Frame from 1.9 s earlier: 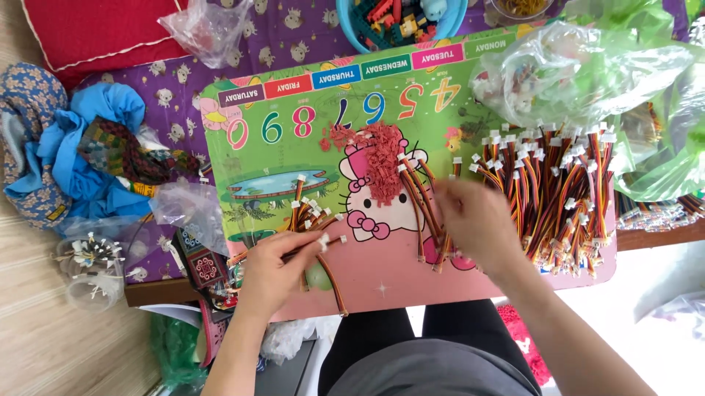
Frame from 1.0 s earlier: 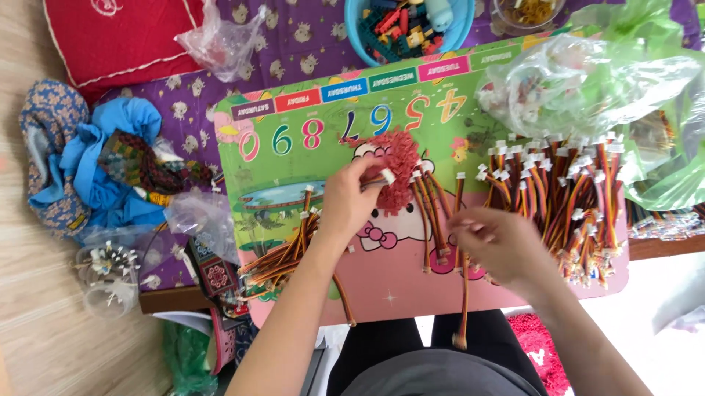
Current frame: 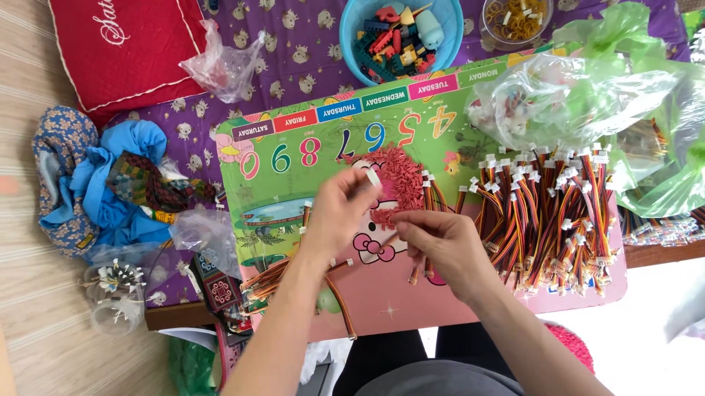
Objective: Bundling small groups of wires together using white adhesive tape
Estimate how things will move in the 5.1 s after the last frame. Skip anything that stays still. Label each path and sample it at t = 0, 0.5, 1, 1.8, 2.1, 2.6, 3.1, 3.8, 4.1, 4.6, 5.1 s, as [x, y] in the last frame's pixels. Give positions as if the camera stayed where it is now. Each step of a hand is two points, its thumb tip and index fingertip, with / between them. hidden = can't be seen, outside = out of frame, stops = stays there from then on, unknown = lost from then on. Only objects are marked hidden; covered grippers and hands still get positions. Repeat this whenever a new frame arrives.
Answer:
multicolored cable with wide white connector: [368, 181] [380, 241] [386, 261] [386, 268] [395, 270] [317, 263] [342, 186] [348, 179] [355, 183] [363, 187] [398, 225]
short orange-brown wire with white plugs: [380, 244] [366, 243] [364, 257] [371, 262] [360, 270] [304, 264] hidden hidden hidden hidden hidden
short orange-brown wire with white plugs: hidden hidden hidden hidden hidden hidden [428, 225] [440, 254] [439, 260] [412, 253] [385, 233]
left hand: [379, 189]/[382, 188] [386, 248]/[388, 233] [388, 270]/[393, 251] [409, 299]/[407, 251] [396, 271]/[401, 256] [319, 262]/[324, 254] [342, 192]/[340, 185] [355, 183]/[354, 185] [368, 195]/[368, 179] [369, 196]/[370, 182] [401, 231]/[407, 216]
right hand: [399, 232]/[393, 222] [399, 239]/[390, 237] [403, 258]/[403, 227] [414, 252]/[403, 259] [406, 264]/[398, 266] [427, 204]/[426, 194] [430, 194]/[423, 166] [453, 236]/[439, 238] [454, 253]/[448, 258] [420, 230]/[414, 230] [414, 218]/[410, 219]

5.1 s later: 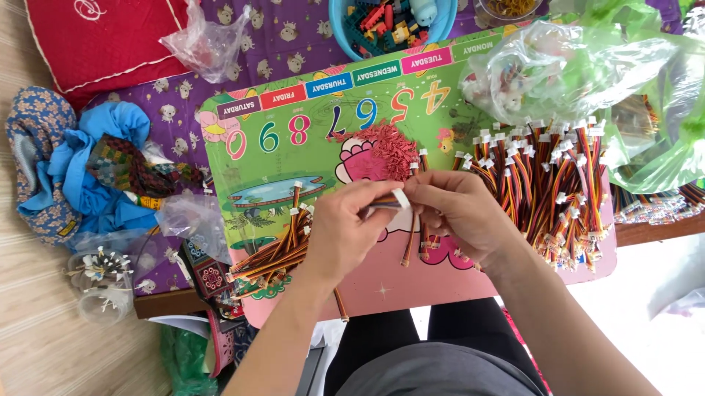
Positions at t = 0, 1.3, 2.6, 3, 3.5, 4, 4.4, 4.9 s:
multicolored cable with wide white connector: [393, 200] [391, 206] [380, 238] [382, 241] [385, 240] [394, 242] [392, 249] [396, 248]
short orange-brown wire with white plugs: [380, 209] [372, 212] [364, 236] [366, 237] [366, 237] [329, 225] [365, 246] [354, 243]
left hand: [397, 207]/[402, 191] [393, 216]/[399, 205] [381, 239]/[395, 220] [381, 242]/[398, 222] [381, 232]/[396, 217] [372, 246]/[391, 213] [373, 240]/[401, 223] [396, 251]/[401, 229]
right hand: [409, 193]/[405, 195] [405, 225]/[396, 168] [405, 235]/[396, 226] [407, 228]/[399, 229] [400, 226]/[394, 229] [402, 226]/[393, 232] [408, 234]/[398, 239] [404, 247]/[391, 239]

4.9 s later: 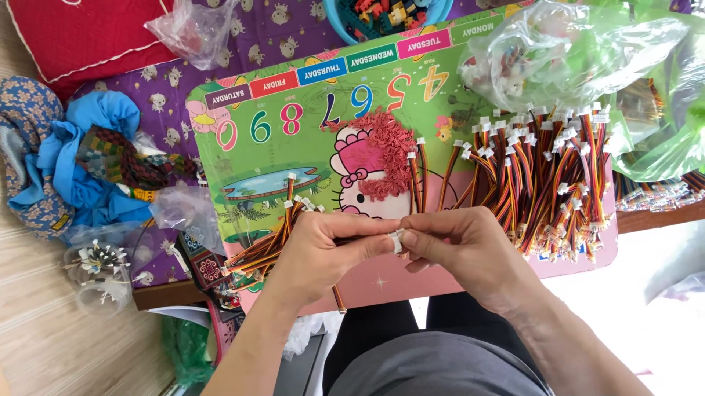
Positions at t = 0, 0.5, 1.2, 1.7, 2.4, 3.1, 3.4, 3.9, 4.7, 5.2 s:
multicolored cable with wide white connector: [393, 242] [306, 224] [383, 220] [450, 201] [431, 187] [431, 201] [430, 201] [441, 202] [323, 126] [373, 207]
short orange-brown wire with white plugs: [350, 238] [289, 232] hidden hidden hidden hidden hidden hidden hidden hidden
handful of orange-brown wires: hidden [594, 167] [611, 171] [491, 176] [477, 195] [477, 195] [477, 195] [477, 195] [477, 195] hidden
small bunch of orange-brown wires: hidden hidden hidden [618, 206] [618, 206] [620, 227] [644, 245] [573, 187] hidden hidden
short orange-brown wire with white plugs: hidden hidden hidden hidden hidden hidden hidden hidden [466, 168] [365, 204]
left hand: [394, 245]/[399, 222] [308, 225]/[310, 215] [400, 234]/[391, 204] [488, 218]/[461, 184] [442, 195]/[438, 198] [439, 206]/[426, 216] [438, 206]/[425, 212] [457, 205]/[456, 211] [322, 132]/[322, 121] [392, 226]/[394, 201]
right hand: [401, 241]/[388, 233] [573, 202]/[573, 190] [601, 178]/[605, 161] [478, 217]/[528, 167] [634, 190]/[633, 189] [631, 164]/[622, 181] [648, 167]/[648, 161] [515, 154]/[506, 145] [529, 203]/[524, 185] [401, 202]/[390, 199]

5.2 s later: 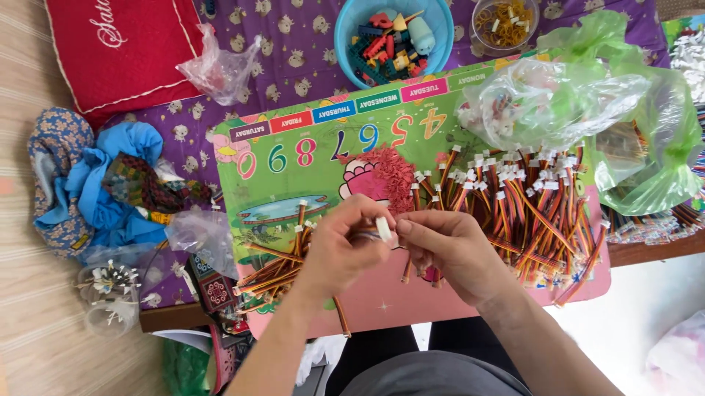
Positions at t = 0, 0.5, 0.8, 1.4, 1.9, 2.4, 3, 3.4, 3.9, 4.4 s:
multicolored cable with wide white connector: [377, 230] [367, 253] [371, 256] [379, 276] [389, 269] [310, 226] [355, 190] [404, 237] [411, 258] [411, 256]
short orange-brown wire with white plugs: [369, 228] [351, 248] [352, 248] [342, 248] [351, 261] [297, 246] hidden hidden hidden hidden
short orange-brown wire with white plugs: hidden hidden hidden hidden hidden hidden [438, 222] [437, 235] [395, 254] [390, 252]
left hand: [394, 248]/[395, 225] [384, 262]/[387, 237] [369, 268]/[384, 249] [394, 283]/[400, 259] [390, 270]/[394, 257] [328, 235]/[314, 216] [353, 199]/[352, 191] [410, 251]/[424, 228] [411, 248]/[423, 226] [420, 293]/[432, 232]
right hand: [401, 226]/[391, 224] [394, 248]/[387, 251] [393, 267]/[397, 222] [400, 263]/[394, 258] [397, 267]/[384, 255] [433, 195]/[442, 197] [446, 198]/[443, 205] [464, 225]/[457, 222] [432, 238]/[425, 253] [437, 241]/[422, 246]

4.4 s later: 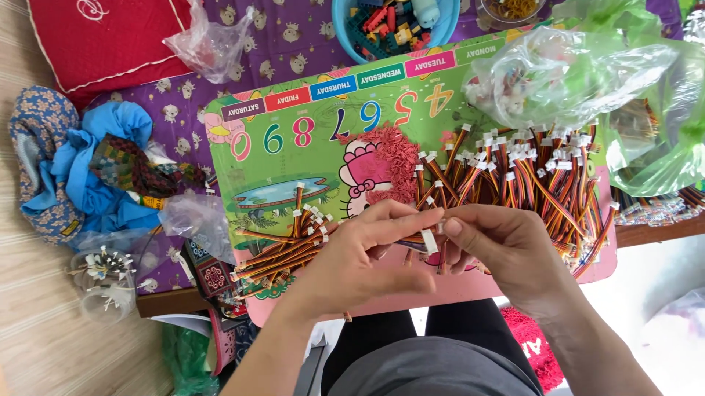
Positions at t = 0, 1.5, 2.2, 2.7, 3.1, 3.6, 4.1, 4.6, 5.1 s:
multicolored cable with wide white connector: [422, 242] [356, 178] [392, 222] [389, 246] [395, 262] [405, 250] [312, 224] [361, 166] [366, 163]
short orange-brown wire with white plugs: hidden [444, 237] [372, 221] [370, 235] [373, 252] [362, 242] [298, 236] hidden hidden
short orange-brown wire with white plugs: hidden hidden hidden hidden hidden hidden hidden [424, 223] [436, 242]
left hand: [433, 283]/[443, 216] [354, 186]/[356, 182] [389, 221]/[405, 208] [398, 236]/[407, 221] [407, 240]/[416, 235] [406, 249]/[409, 231] [312, 224]/[312, 215] [358, 174]/[359, 166] [369, 174]/[365, 174]
right hand: [448, 226]/[431, 231] [468, 212]/[455, 209] [407, 215]/[400, 212] [414, 233]/[414, 199] [413, 234]/[402, 235] [413, 244]/[402, 239] [426, 171]/[422, 169] [430, 205]/[426, 210] [452, 220]/[448, 218]

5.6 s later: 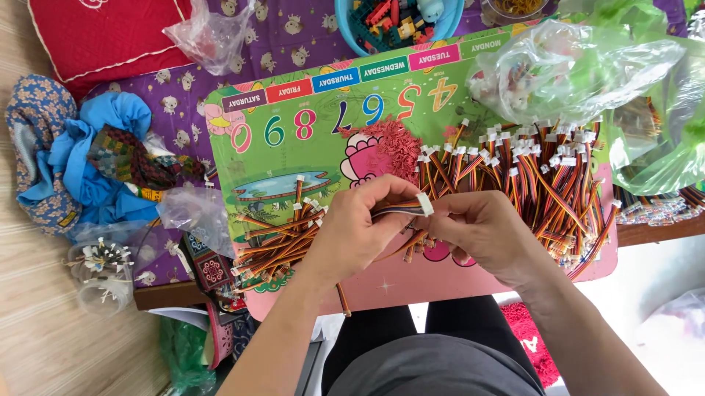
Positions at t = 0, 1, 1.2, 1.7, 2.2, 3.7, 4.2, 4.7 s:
multicolored cable with wide white connector: [415, 206] [410, 257] [408, 247] [400, 247] [351, 245] [275, 232] [378, 161] [373, 150]
short orange-brown wire with white plugs: [397, 249] [387, 248] [385, 241] [357, 242] [340, 246] hidden hidden hidden
short orange-brown wire with white plugs: hidden hidden hidden hidden hidden [425, 197] [427, 205] [418, 236]
left hand: [409, 213]/[423, 197] [418, 238]/[428, 228] [426, 290]/[428, 221] [395, 248]/[398, 232] [367, 266]/[350, 241] [269, 228]/[267, 222] [365, 166]/[363, 159] [370, 162]/[376, 142]
right hand: [420, 226]/[417, 225] [423, 236]/[413, 229] [429, 231]/[418, 223] [405, 242]/[389, 235] [390, 230]/[381, 226] [426, 166]/[434, 158] [457, 176]/[444, 172] [459, 205]/[442, 200]

